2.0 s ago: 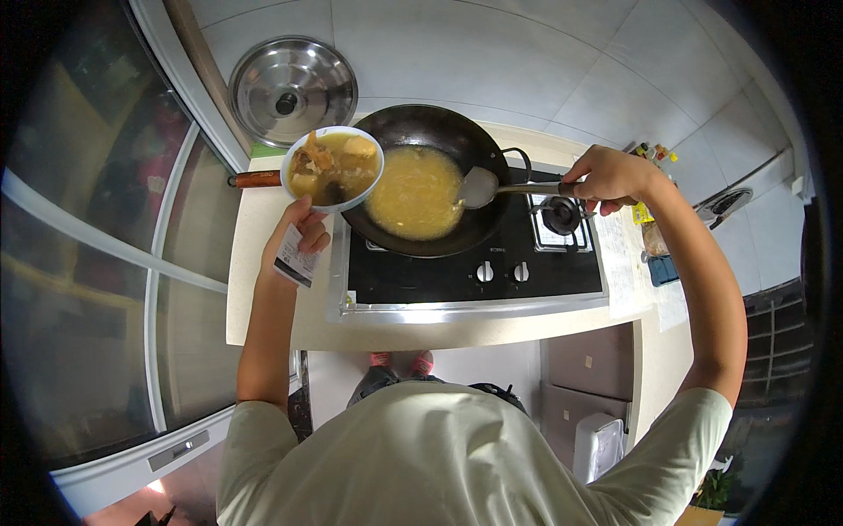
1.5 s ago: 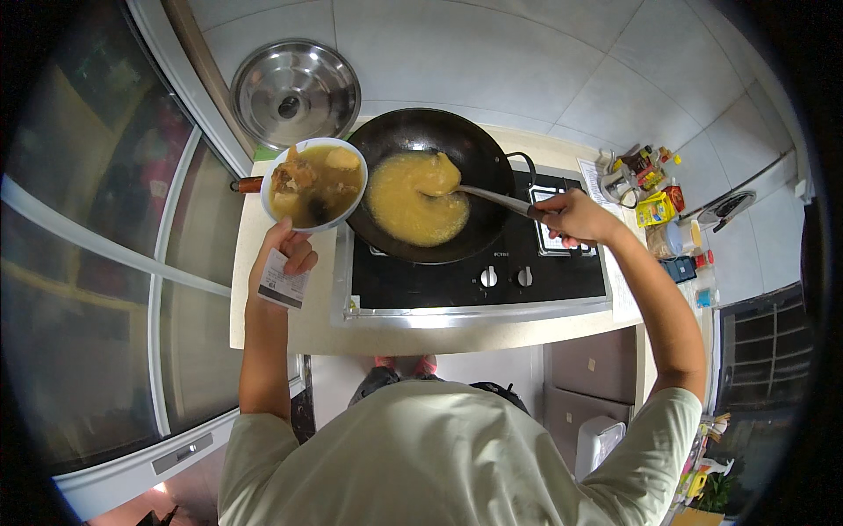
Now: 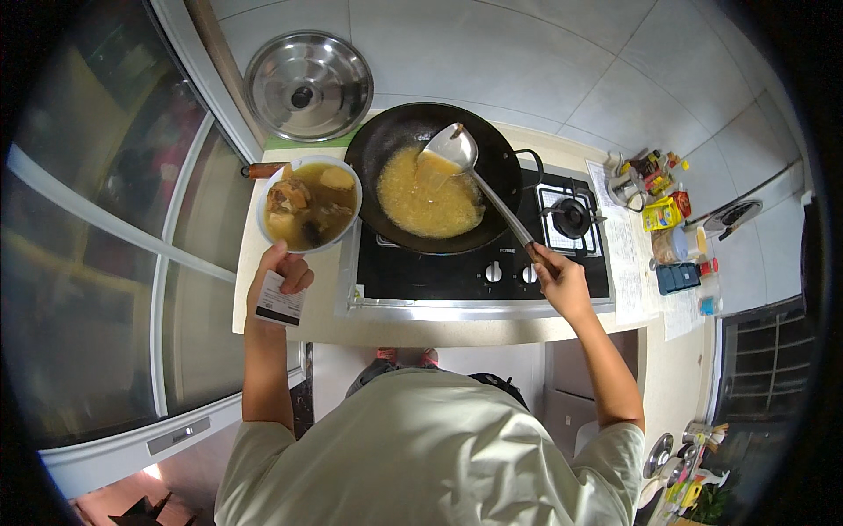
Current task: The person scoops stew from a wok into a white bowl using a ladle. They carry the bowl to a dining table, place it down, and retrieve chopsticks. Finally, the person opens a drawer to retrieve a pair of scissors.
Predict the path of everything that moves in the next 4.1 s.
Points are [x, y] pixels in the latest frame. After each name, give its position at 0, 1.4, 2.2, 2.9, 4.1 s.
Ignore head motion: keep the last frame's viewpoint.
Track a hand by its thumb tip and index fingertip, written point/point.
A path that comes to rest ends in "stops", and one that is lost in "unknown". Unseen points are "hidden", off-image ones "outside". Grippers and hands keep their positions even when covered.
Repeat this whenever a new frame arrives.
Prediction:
white bowl of stew: [310, 204] [318, 229] [361, 189] [370, 185] [418, 282]
metal spatula with wooden handle: [487, 192] [482, 243] [505, 191] [511, 201] [482, 235]
green and white card: [279, 299] [289, 327] [329, 278] [331, 271] [350, 356]
left hand: [280, 243]/[290, 253] [287, 272]/[297, 286] [335, 222]/[332, 238] [342, 216]/[345, 226] [372, 307]/[389, 308]
right hand: [539, 265]/[538, 244] [569, 298]/[558, 278] [618, 333]/[617, 301] [586, 339]/[591, 296] [543, 269]/[526, 277]

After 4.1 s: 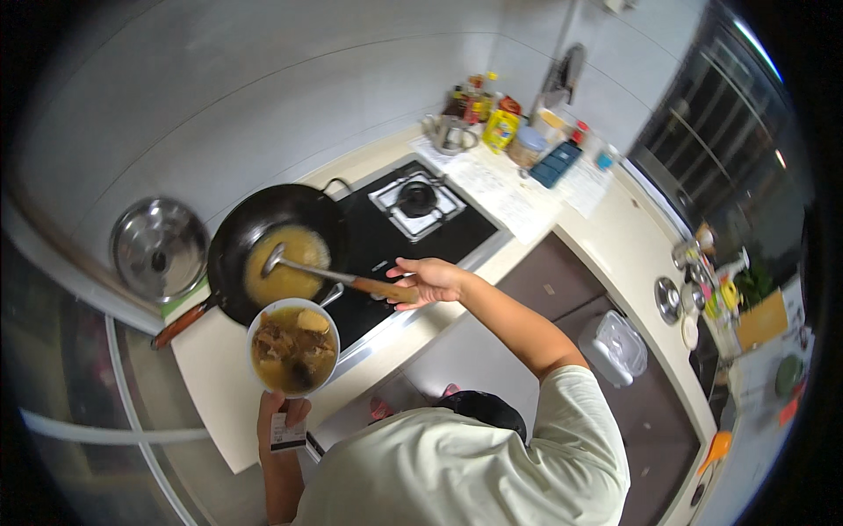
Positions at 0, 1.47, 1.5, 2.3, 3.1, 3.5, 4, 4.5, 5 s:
white bowl of stew: [294, 347] [630, 203] [630, 201] [631, 203] [664, 227] [684, 298] [681, 449] outside hidden
green and white card: [287, 431] [611, 201] [612, 199] [617, 195] [646, 211] [661, 276] [678, 411] outside hidden
pair of wooden chopsticks with red ends: hidden hidden hidden [703, 232] [705, 289] [652, 387] outside hidden hidden
left hand: [274, 387]/[289, 379] [619, 193]/[621, 201] [622, 191]/[622, 201] [624, 192]/[624, 204] [655, 211]/[657, 225] [674, 278]/[675, 290] [686, 423]/[680, 433] outside unknown
right hand: [398, 261]/[392, 278] [701, 261]/[700, 260] [703, 261]/[702, 260] [698, 229]/[698, 233] [729, 299]/[727, 301] [661, 390]/[657, 389] outside unknown

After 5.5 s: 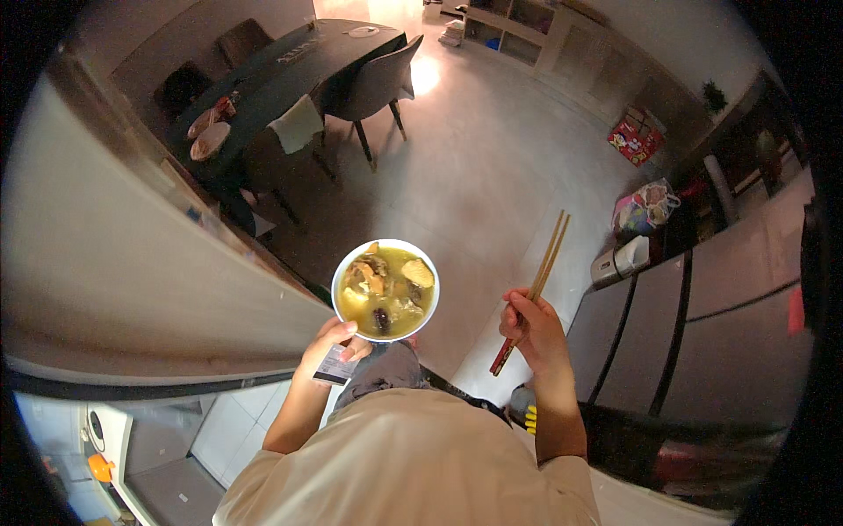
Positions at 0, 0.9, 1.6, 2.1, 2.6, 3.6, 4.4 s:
white bowl of stew: [385, 291] [399, 65] [375, 16] [374, 18] [368, 34] [359, 40] [359, 40]
green and white card: [336, 364] [385, 106] [367, 40] [379, 39] [374, 53] [366, 64] [382, 67]
pair of wooden chopsticks with red ends: [532, 292] [474, 63] [407, 3] [391, 13] [384, 30] [372, 36] [365, 42]
left hand: [350, 322]/[362, 323] [382, 86]/[389, 91] [366, 28]/[370, 33] [372, 31]/[374, 33] [371, 44]/[370, 48] [357, 56]/[359, 59] [369, 64]/[374, 64]
right hand: [516, 295]/[507, 298] [465, 69]/[458, 75] [402, 9]/[395, 12] [390, 18]/[382, 21] [383, 35]/[376, 37] [378, 41]/[372, 38] [372, 47]/[370, 46]

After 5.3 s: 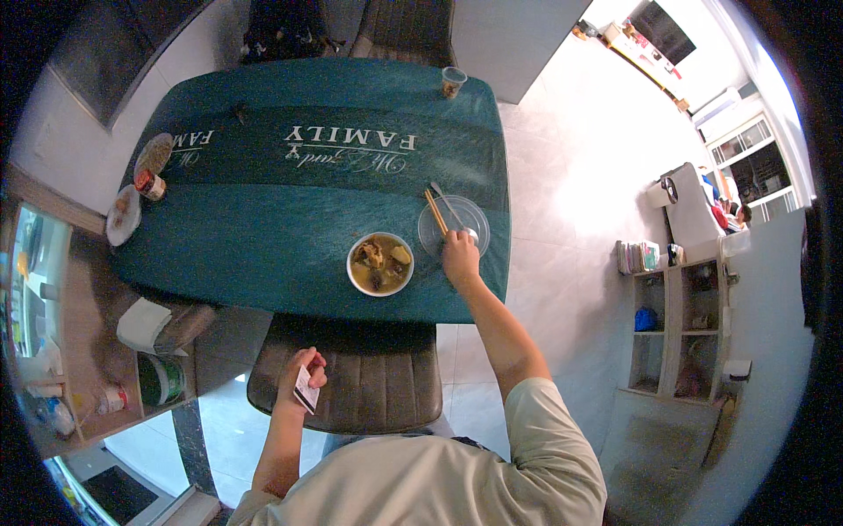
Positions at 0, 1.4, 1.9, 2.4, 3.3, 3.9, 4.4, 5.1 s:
green and white card: [306, 389] [369, 435] [383, 425] [341, 487] [205, 396] [189, 344] [205, 423] [264, 495]
small clear plastic cup: [452, 83] [425, 94] [399, 178] stops
left hand: [309, 350]/[314, 359] [333, 410]/[338, 403] [350, 397]/[347, 390] [310, 471]/[306, 465] [302, 500]/[306, 500] [72, 294]/[72, 285] [56, 155]/[50, 138] [67, 189]/[68, 175]
right hand: [448, 244]/[452, 237] [422, 101]/[431, 76] [407, 180]/[405, 144] [358, 503]/[319, 487] [197, 401]/[191, 388] [182, 338]/[186, 325] [194, 409]/[208, 399] [249, 475]/[260, 466]

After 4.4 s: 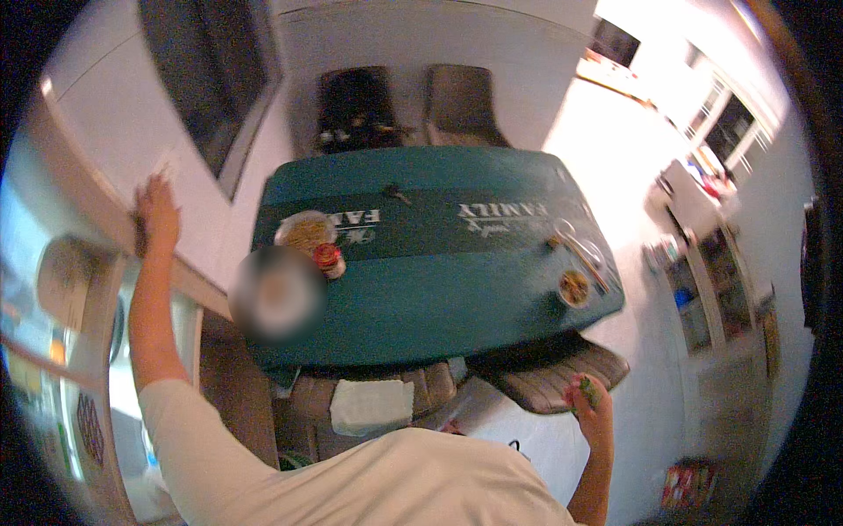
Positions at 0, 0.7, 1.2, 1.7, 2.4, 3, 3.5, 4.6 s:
green and white card: [586, 392] [628, 416] [682, 458] [711, 360] [725, 256] [678, 165] [655, 122] hidden
left hand: [180, 208]/[165, 182] [343, 232]/[350, 214] [591, 387]/[588, 393] [641, 319]/[637, 338] [661, 232]/[658, 230] [622, 168]/[614, 165] [611, 126]/[605, 126] [566, 59]/[565, 60]
right hand: [576, 388]/[575, 380] [615, 411]/[617, 400] [676, 452]/[676, 450] [705, 354]/[706, 354] [720, 253]/[720, 254] [675, 162]/[673, 163] [653, 122]/[651, 121] [584, 64]/[582, 64]

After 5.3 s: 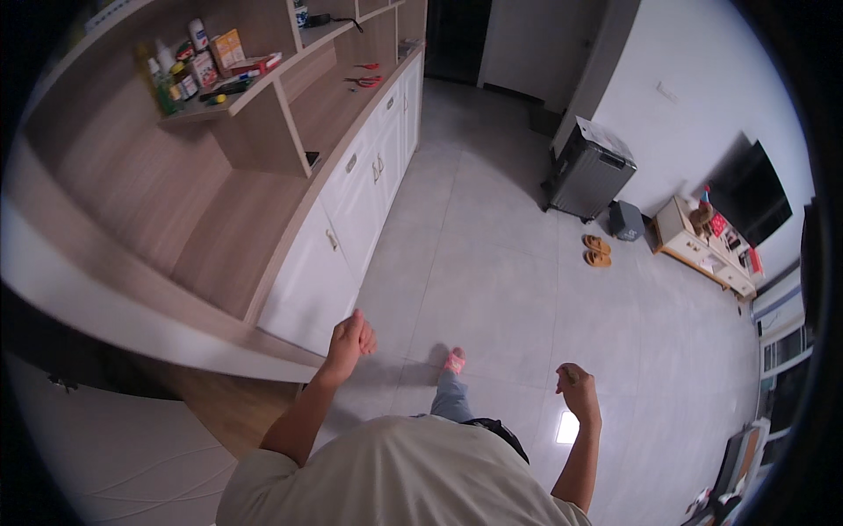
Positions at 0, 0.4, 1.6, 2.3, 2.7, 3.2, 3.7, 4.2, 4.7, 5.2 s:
green and white card: [569, 376] hidden [493, 108] [411, 136] [404, 155] [410, 165] [424, 121] [406, 112] [394, 115] [403, 106]
white-fronted wooden drawer: [350, 163] [350, 163] [373, 170] [387, 177] [387, 177] [387, 177] [387, 177] [374, 172] [361, 185] [351, 179]
table tennis paddle: hidden hidden [340, 180] [340, 180] [378, 177] [372, 157] [372, 157] [372, 157] hidden hidden
left hand: [357, 313]/[361, 338] [385, 238]/[382, 230] [382, 195]/[387, 191] [437, 199]/[441, 199] [406, 157]/[402, 152] [380, 175]/[377, 178] [424, 157]/[414, 154] [400, 163]/[399, 163] [379, 163]/[367, 171] [351, 154]/[339, 158]
right hand: [559, 369]/[556, 371] [533, 221]/[525, 217] [493, 110]/[487, 110] [418, 135]/[412, 140] [408, 157]/[404, 158] [415, 166]/[410, 168] [429, 119]/[425, 125] [408, 113]/[405, 117] [394, 113]/[391, 117] [403, 105]/[400, 107]

